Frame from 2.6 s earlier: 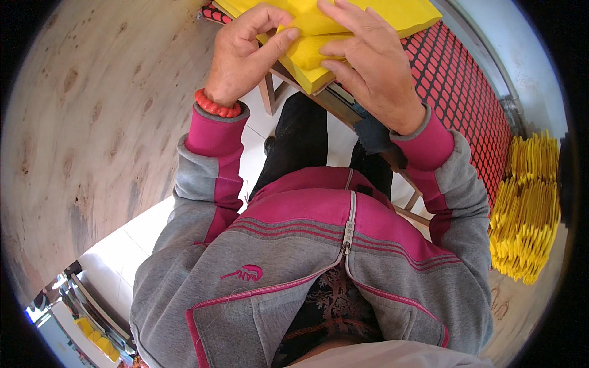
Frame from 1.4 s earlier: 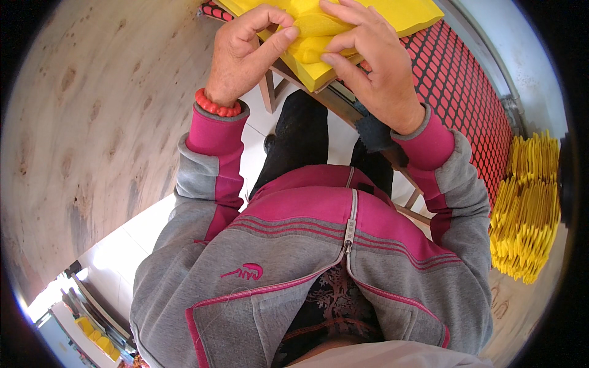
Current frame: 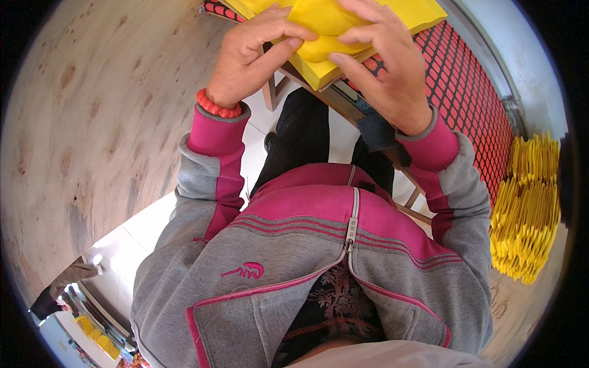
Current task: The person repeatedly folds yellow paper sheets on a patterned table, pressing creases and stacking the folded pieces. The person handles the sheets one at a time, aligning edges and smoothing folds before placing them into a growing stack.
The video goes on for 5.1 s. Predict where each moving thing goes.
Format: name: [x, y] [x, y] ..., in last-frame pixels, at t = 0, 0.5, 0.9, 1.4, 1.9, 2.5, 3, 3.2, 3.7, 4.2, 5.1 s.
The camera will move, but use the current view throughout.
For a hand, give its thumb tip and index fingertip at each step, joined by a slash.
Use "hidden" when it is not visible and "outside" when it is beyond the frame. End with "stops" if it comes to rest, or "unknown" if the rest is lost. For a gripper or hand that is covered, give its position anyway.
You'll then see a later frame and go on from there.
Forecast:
bunch of yellow paper sheets: [322, 14] [331, 33] [347, 20] [321, 9] [319, 7] [326, 3] [320, 7] [325, 7] [324, 6] [321, 8] [329, 1]
left hand: [293, 42]/[309, 39] [285, 30]/[300, 27] [290, 32]/[305, 28] [289, 32]/[305, 27] [287, 43]/[302, 34] [305, 40]/[303, 35] [294, 37]/[294, 28] [289, 37]/[289, 26] [293, 37]/[294, 26] [290, 37]/[292, 27] [304, 47]/[299, 28]
right hand: [339, 52]/[350, 39] [383, 152]/[383, 140] [389, 145]/[391, 142] [347, 69]/[347, 49] [337, 52]/[348, 42] [343, 44]/[345, 38] [342, 59]/[349, 52] [340, 55]/[350, 45] [343, 52]/[359, 40] [339, 55]/[354, 45] [344, 43]/[353, 36]

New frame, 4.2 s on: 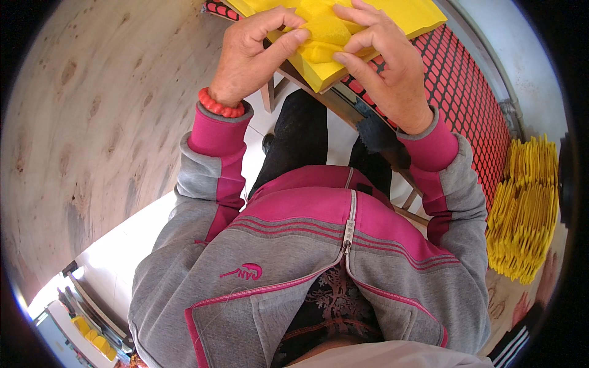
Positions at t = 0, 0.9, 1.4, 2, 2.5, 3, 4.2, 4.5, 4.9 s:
bunch of yellow paper sheets: [324, 11] [333, 4] [332, 3] [332, 3] [327, 12] [317, 21] [350, 13] [348, 12] [344, 11]
left hand: [293, 39]/[294, 29] [307, 49]/[302, 31] [306, 49]/[305, 33] [305, 50]/[306, 35] [303, 50]/[305, 38] [289, 18]/[281, 14] [288, 30]/[309, 25] [288, 35]/[309, 29] [300, 56]/[308, 38]
right hand: [341, 58]/[356, 48] [347, 46]/[356, 39] [342, 55]/[352, 48] [340, 59]/[354, 53] [351, 60]/[364, 50] [388, 163]/[390, 148] [340, 66]/[338, 54] [342, 63]/[342, 53] [339, 54]/[345, 48]

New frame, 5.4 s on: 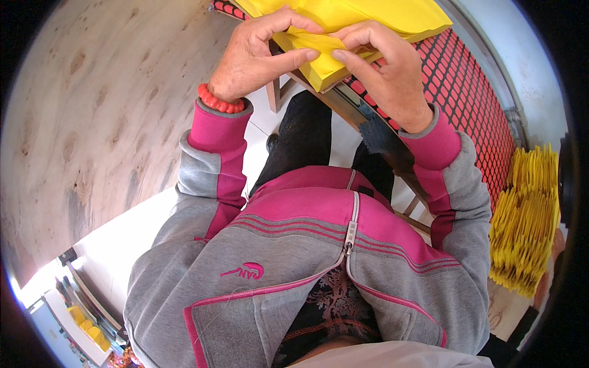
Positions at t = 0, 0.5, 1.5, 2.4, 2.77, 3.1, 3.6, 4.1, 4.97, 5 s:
bunch of yellow paper sheets: [342, 11] [344, 13] [328, 15] [324, 15] [329, 13] [333, 10] [340, 6] [333, 3] outside outside
left hand: [309, 55]/[317, 33] [311, 47]/[310, 37] [307, 39]/[303, 35] [305, 40]/[303, 34] [303, 39]/[301, 31] [306, 41]/[303, 36] [309, 41]/[308, 37] [309, 56]/[312, 38] [281, 20]/[274, 21] [280, 19]/[273, 21]
right hand: [336, 54]/[342, 43] [344, 47]/[348, 37] [341, 61]/[350, 51] [333, 66]/[339, 54] [336, 61]/[342, 50] [338, 56]/[343, 47] [339, 57]/[344, 47] [341, 54]/[345, 45] [369, 156]/[377, 147] [372, 155]/[380, 147]

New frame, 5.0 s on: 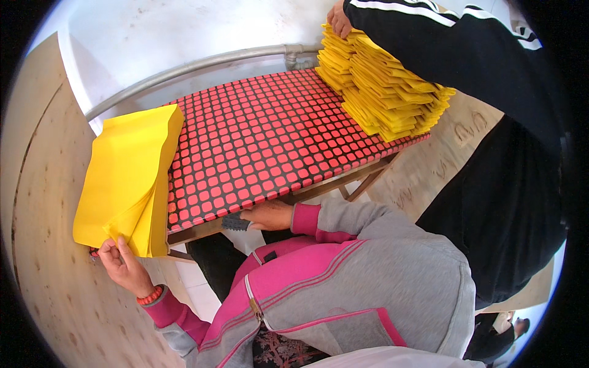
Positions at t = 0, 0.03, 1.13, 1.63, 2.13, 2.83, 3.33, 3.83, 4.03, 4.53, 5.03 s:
bunch of yellow paper sheets: [124, 170] [125, 170] [124, 188] [125, 170] [128, 165] [128, 167] [126, 170] [119, 208] stops
left hand: [119, 240]/[118, 243] [118, 239]/[118, 244] [127, 240]/[129, 235] [122, 246]/[126, 241] [122, 246]/[125, 241] [121, 247]/[124, 242] [121, 245]/[125, 242] [126, 249]/[130, 234] [133, 249]/[133, 237] [131, 240]/[131, 239] [131, 244]/[130, 241]
right hand: [249, 231]/[244, 222] [252, 226]/[248, 217] [176, 241]/[169, 235] [157, 249]/[155, 243] [153, 245]/[152, 242] [150, 243]/[151, 238] [151, 248]/[152, 238] [146, 235]/[144, 231] stops

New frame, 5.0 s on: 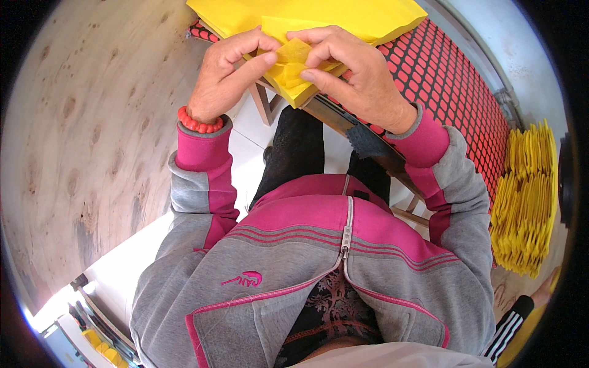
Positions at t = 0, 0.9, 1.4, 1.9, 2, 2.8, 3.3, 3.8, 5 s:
bunch of yellow paper sheets: [306, 14] [305, 12] [306, 17] [308, 17] [307, 17] [307, 16] [304, 16] outside [339, 3]
left hand: [272, 60]/[273, 56] [278, 63]/[274, 61] [282, 63]/[279, 58] [272, 61]/[276, 57] [274, 63]/[276, 56] [277, 72]/[278, 59] [283, 69]/[280, 62] [270, 61]/[278, 36] [272, 59]/[287, 46]
right hand: [308, 76]/[314, 65] [314, 84]/[318, 63] [310, 78]/[312, 71] [310, 74]/[315, 67] [311, 73]/[316, 67] [312, 69]/[315, 63] [326, 59]/[320, 53] [333, 179]/[337, 168] [370, 145]/[371, 138]

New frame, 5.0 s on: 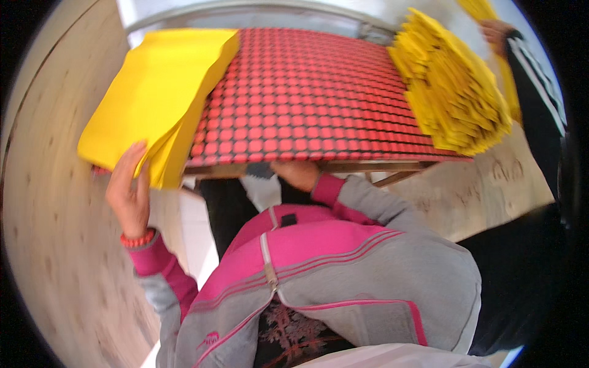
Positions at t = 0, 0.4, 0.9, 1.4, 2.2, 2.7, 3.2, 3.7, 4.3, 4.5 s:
bunch of yellow paper sheets: [155, 92] [143, 100] [145, 93] [146, 91] [214, 103] [282, 82] [298, 83] [308, 92] stops
left hand: [141, 166]/[142, 151] [145, 162]/[143, 148] [129, 144]/[132, 142] [121, 141]/[126, 142] [268, 153]/[280, 133] [351, 121]/[347, 119] [368, 122]/[360, 117] [300, 75]/[285, 52] [301, 82]/[283, 53] [301, 83]/[283, 54]
right hand: [272, 166]/[270, 160] [286, 219]/[286, 209] [238, 155]/[244, 157] [280, 42]/[255, 61] [262, 51]/[253, 60] [313, 47]/[312, 48] [326, 42]/[325, 41] [326, 41]/[328, 38] [323, 46]/[324, 39] [331, 45]/[329, 47]

